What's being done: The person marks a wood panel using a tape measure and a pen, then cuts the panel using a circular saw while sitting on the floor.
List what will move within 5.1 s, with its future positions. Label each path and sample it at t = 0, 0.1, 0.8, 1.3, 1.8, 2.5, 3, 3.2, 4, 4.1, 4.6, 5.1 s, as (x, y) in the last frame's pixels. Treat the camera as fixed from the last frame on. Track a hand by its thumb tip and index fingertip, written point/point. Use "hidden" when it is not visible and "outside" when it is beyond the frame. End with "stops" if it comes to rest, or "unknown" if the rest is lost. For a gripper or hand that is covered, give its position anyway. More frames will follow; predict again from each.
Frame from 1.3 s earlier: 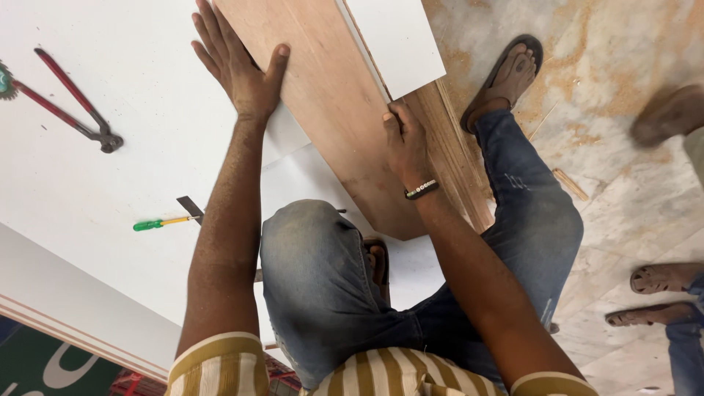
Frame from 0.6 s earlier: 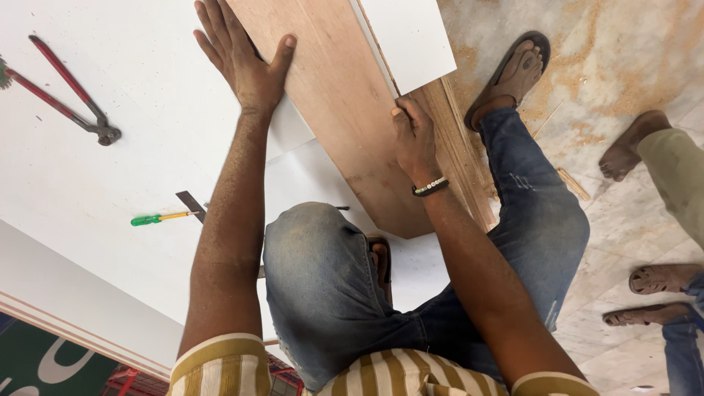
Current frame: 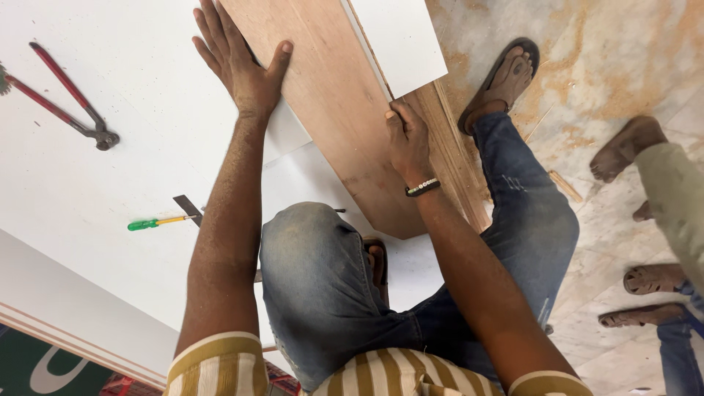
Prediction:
long brown plywood plank: (326, 86) (326, 85) (304, 51) (336, 84) (325, 59) (290, 10) outside outside outside outside outside outside
left hand: (285, 51)/(219, 10) (286, 45)/(216, 1) (287, 32)/outside (292, 35)/outside (296, 16)/outside outside outside outside outside outside outside outside
right hand: (389, 112)/(387, 108) (387, 112)/(384, 111) (389, 100)/(390, 101) (395, 103)/(392, 98) (394, 97)/(394, 91) (372, 83)/(373, 77) (376, 71)/(374, 66) (373, 69)/(370, 65) (385, 58)/(384, 49) (382, 55)/(378, 58) (379, 51)/(376, 44) (383, 64)/(384, 54)

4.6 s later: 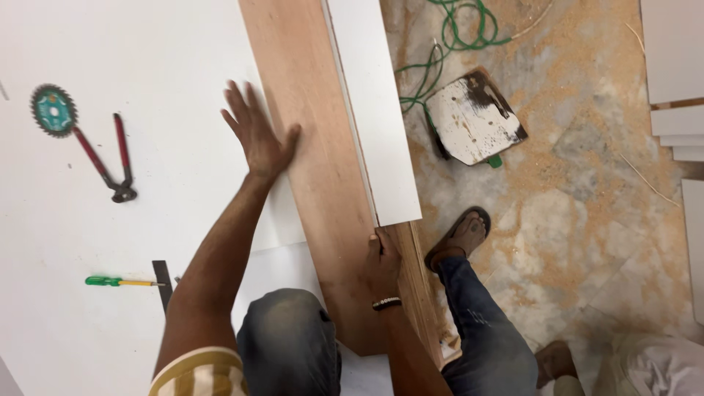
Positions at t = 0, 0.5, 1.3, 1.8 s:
long brown plywood plank: (322, 168) (323, 181) (325, 240) (325, 252)
left hand: (308, 119)/(254, 81) (406, 96)/(390, 25) (302, 242)/(262, 214) (305, 253)/(267, 224)
right hand: (373, 236)/(371, 230) (374, 244)/(376, 237) (368, 259)/(370, 254) (370, 265)/(367, 266)

